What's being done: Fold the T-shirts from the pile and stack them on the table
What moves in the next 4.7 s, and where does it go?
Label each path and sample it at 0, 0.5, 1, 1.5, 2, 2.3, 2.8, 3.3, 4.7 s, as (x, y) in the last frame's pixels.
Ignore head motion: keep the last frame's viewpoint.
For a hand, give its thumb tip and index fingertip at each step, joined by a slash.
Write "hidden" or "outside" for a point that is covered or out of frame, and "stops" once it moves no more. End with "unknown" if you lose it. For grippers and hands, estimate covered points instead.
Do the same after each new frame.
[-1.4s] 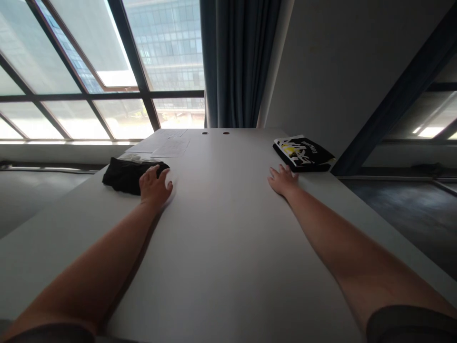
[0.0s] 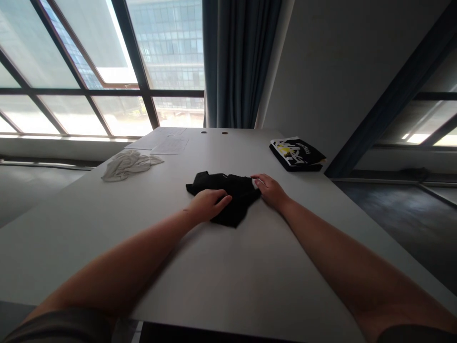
black Nike T-shirt: (227, 195) (240, 221) (231, 211) (232, 192) (229, 192) (228, 195) (229, 189) (229, 190) (245, 208)
left hand: (228, 197)/(225, 201) (213, 198)/(214, 194) (206, 185)/(205, 176) (203, 190)/(197, 178) (193, 182)/(182, 173) (191, 184)/(186, 175) (163, 169)/(161, 164) (208, 196)/(208, 193) (236, 216)/(234, 210)
right hand: (255, 181)/(250, 178) (247, 194)/(250, 193) (255, 203)/(252, 198) (270, 168)/(268, 169) (269, 169)/(269, 166) (243, 193)/(245, 188) (273, 182)/(282, 180) (248, 199)/(246, 196) (263, 190)/(266, 192)

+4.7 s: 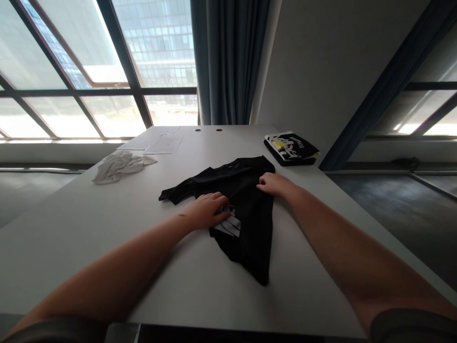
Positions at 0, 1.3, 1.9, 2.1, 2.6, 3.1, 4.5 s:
black Nike T-shirt: (239, 205) (232, 188) (227, 203) (223, 199) (209, 191) (215, 214) (216, 230)
left hand: (230, 213)/(228, 208) (216, 214)/(211, 217) (217, 208)/(217, 207) (208, 201)/(208, 198) (182, 191)/(181, 183) (194, 216)/(202, 200) (189, 205)/(192, 190)
right hand: (257, 186)/(261, 188) (259, 180)/(261, 173) (260, 180)/(265, 186) (270, 184)/(274, 188) (226, 213)/(219, 208) (251, 213)/(260, 218) (259, 175)/(262, 169)

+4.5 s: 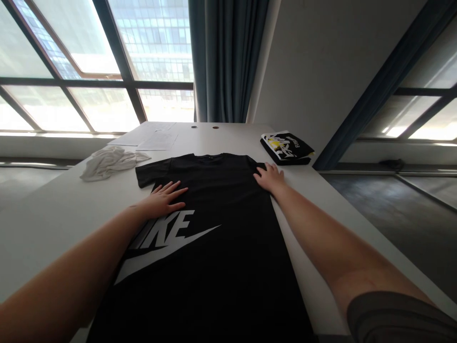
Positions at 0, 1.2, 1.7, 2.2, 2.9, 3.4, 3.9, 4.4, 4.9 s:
black Nike T-shirt: (211, 229) (211, 229) (211, 229) (209, 228) (209, 229) (210, 229) (211, 214) (206, 227) (202, 228)
left hand: (184, 204)/(187, 188) (153, 169)/(146, 168) (149, 167)/(143, 159) (150, 167)/(137, 154) (155, 165)/(154, 158) (187, 182)/(187, 172) (186, 170)/(185, 160) (147, 241)/(149, 219) (129, 270)/(136, 239)
right hand: (255, 174)/(258, 168) (274, 168)/(276, 166) (272, 162)/(270, 156) (236, 178)/(233, 166) (231, 182)/(234, 171) unknown

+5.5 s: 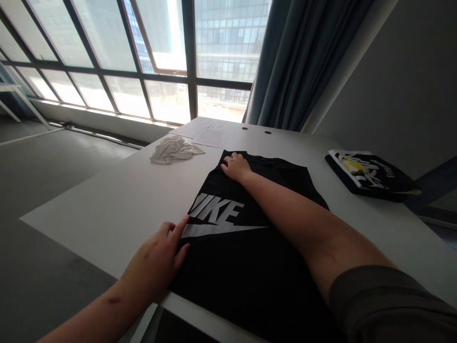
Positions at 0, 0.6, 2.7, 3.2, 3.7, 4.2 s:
black Nike T-shirt: (253, 229) (252, 229) (277, 229) (276, 234) (313, 248) (259, 236)
left hand: (186, 243)/(190, 217) (180, 267)/(182, 267) outside outside outside outside/(257, 340)
right hand: (221, 164)/(225, 160) (224, 154)/(223, 156) (310, 165)/(301, 169) (309, 170)/(303, 170) unknown

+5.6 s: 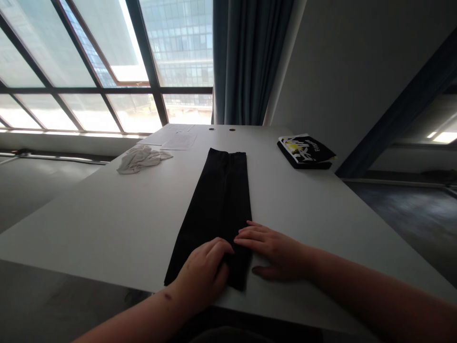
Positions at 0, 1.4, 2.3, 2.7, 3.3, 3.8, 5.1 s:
black Nike T-shirt: (220, 208) (229, 217) (231, 206) (230, 207) (230, 217) (230, 214) (230, 219)
left hand: (221, 265)/(232, 260) (183, 278)/(207, 270) (213, 252)/(223, 227) (205, 233)/(214, 219) (213, 167)/(212, 163) (215, 162)/(215, 153) (210, 189)/(214, 184)
right hand: (258, 262)/(235, 244) (277, 274)/(262, 282) (253, 247)/(241, 222) (254, 243)/(242, 222) (241, 174)/(239, 169) (241, 161)/(239, 157) (253, 191)/(244, 186)

